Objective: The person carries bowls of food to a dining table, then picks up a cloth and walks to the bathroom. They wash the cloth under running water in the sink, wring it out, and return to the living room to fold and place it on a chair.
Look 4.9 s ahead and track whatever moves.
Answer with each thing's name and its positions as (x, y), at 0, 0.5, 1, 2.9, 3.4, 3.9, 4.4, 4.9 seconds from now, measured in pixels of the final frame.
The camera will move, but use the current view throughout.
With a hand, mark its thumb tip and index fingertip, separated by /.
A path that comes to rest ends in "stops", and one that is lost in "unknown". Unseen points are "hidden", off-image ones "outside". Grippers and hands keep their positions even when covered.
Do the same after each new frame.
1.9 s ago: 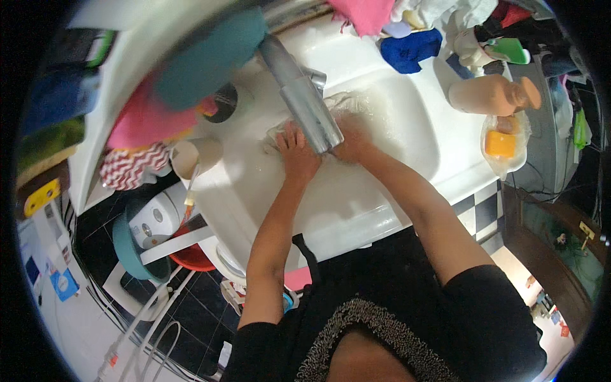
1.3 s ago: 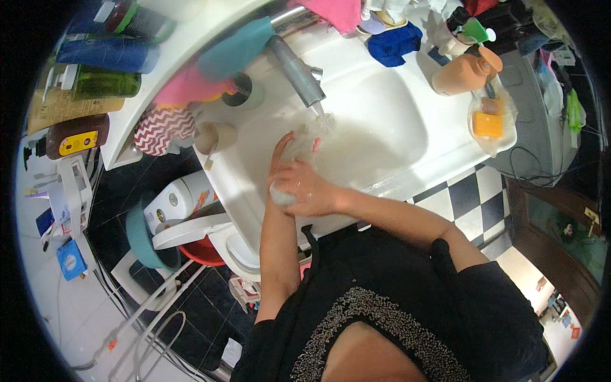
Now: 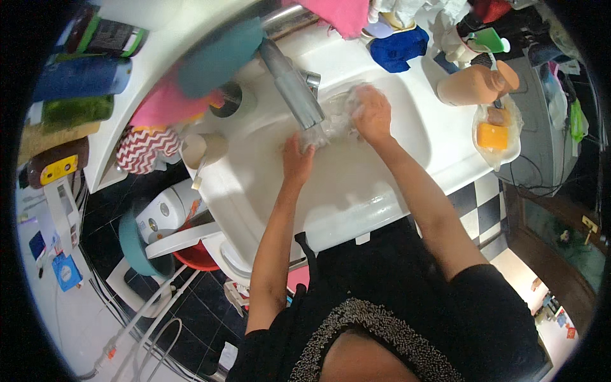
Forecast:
white washcloth: (334, 119) (299, 168) (322, 171) (332, 151) (334, 151) (332, 146) (336, 133) (353, 122)
left hand: (312, 147)/(299, 134) (289, 145)/(303, 138) (303, 166)/(298, 160) (305, 118)/(321, 115) (313, 117)/(328, 117) (287, 114)/(299, 127) (307, 149)/(309, 153) (335, 155)/(321, 133)
right hand: (350, 113)/(351, 101) (284, 205)/(282, 184) (328, 149)/(334, 138) (313, 121)/(322, 126) (315, 120)/(324, 126) (337, 116)/(333, 121) (365, 116)/(359, 97) (339, 149)/(328, 122)

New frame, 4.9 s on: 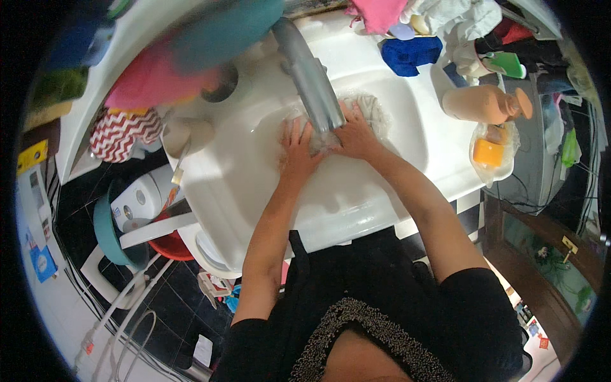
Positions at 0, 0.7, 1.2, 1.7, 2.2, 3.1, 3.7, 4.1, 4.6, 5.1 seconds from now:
white washcloth: (348, 119) (297, 144) (302, 151) (307, 141) (312, 133) (339, 159) (357, 160) (340, 123) (402, 167) (414, 209)
left hand: (324, 153)/(312, 127) (277, 146)/(281, 151) (278, 141)/(299, 131) (300, 154)/(275, 133) (320, 145)/(305, 126) (315, 138)/(356, 139) (338, 159)/(371, 159) (372, 139)/(347, 122) (393, 151)/(430, 160) (437, 229)/(433, 190)
right hand: (330, 147)/(322, 117) (309, 133)/(312, 118) (271, 180)/(277, 162) (331, 135)/(340, 106) (323, 140)/(322, 120) (348, 130)/(345, 128) (356, 120)/(347, 113) (336, 120)/(342, 102) (439, 112)/(380, 105) (416, 155)/(403, 138)

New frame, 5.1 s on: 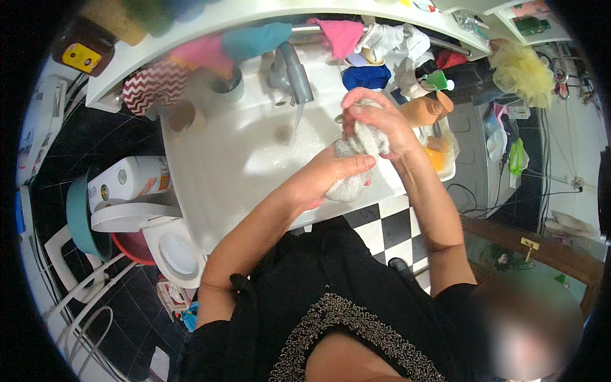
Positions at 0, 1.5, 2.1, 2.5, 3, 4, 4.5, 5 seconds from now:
white washcloth: (357, 153) (328, 178) (430, 279) (399, 254) (345, 223) (206, 225) (249, 209) (442, 252)
metal faucet handle: (284, 98) hidden hidden hidden hidden (289, 103) (299, 99) hidden
left hand: (372, 157)/(372, 152) (278, 111)/(312, 97) (491, 251)/(546, 247) (390, 226)/(405, 233) (351, 208)/(351, 207) (192, 217)/(187, 212) (239, 194)/(232, 180) (454, 244)/(463, 236)
right hand: (354, 112)/(347, 108) (331, 227)/(358, 169) (462, 46)/(416, 19) (298, 130)/(311, 152) (279, 151)/(298, 160) (296, 113)/(296, 111) (386, 214)/(384, 206) (380, 320)/(378, 320)

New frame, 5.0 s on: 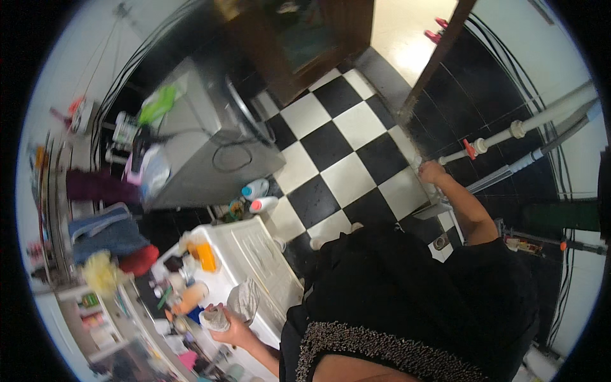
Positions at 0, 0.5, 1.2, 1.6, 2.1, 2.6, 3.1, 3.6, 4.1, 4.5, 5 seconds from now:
white washcloth: (236, 306) (231, 130) outside outside outside outside outside outside outside outside outside
left hand: (221, 309)/(212, 307) (225, 121)/(204, 114) outside outside outside outside outside outside outside outside outside
right hand: (419, 173)/(421, 172) (460, 101)/(465, 91) unknown

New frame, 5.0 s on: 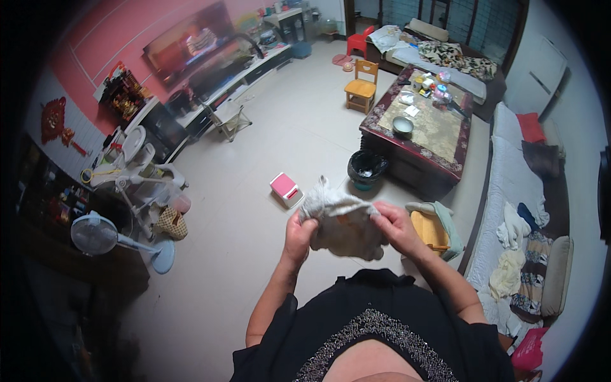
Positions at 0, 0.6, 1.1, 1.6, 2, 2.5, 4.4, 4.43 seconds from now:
white washcloth: (342, 223) (317, 210) (337, 201) (362, 194) (373, 190) (356, 153) (329, 217) (328, 217)
left hand: (315, 222)/(321, 203) (286, 208)/(282, 192) (316, 177)/(307, 167) (330, 156)/(333, 143) (321, 166)/(333, 160) (363, 123)/(377, 119) (281, 211)/(280, 212) (275, 212)/(275, 213)
right hand: (373, 217)/(369, 217) (365, 170)/(358, 170) (377, 161)/(372, 163) (420, 173)/(412, 166) (431, 133)/(416, 136) (430, 135)/(433, 128) (392, 174)/(376, 177) (393, 169)/(377, 172)

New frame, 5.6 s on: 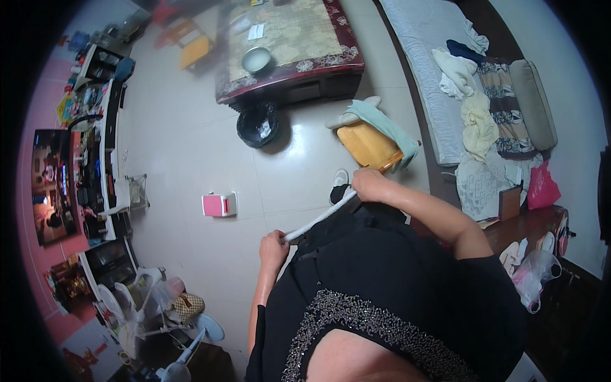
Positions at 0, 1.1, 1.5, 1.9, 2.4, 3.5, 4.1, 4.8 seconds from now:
white washcloth: (320, 217) (325, 34) (322, 30) (322, 52) stops
flower-shaped cushion: (351, 115) (351, 115) (351, 115) (351, 115) (351, 115) (357, 104) (365, 98) (374, 98)
small wooden chair: (374, 145) (374, 145) (374, 145) (374, 145) (374, 145) (389, 148) (386, 150) (407, 110)
pale green towel: (387, 128) (387, 128) (387, 128) (387, 128) (387, 128) (367, 141) (371, 148) (435, 109)
left hand: (284, 241)/(282, 236) (278, 16)/(276, 16) (285, 23)/(283, 22) (288, 47)/(289, 47) (310, 92)/(310, 84) (333, 104)/(334, 107) (346, 95)/(345, 95) (358, 94)/(358, 94)
right hand: (363, 190)/(361, 186) (361, 1)/(360, 1) (364, 16)/(362, 15) (353, 35)/(354, 35) (377, 106)/(384, 108) (374, 138)/(381, 139) (392, 157)/(393, 160) (443, 118)/(446, 120)

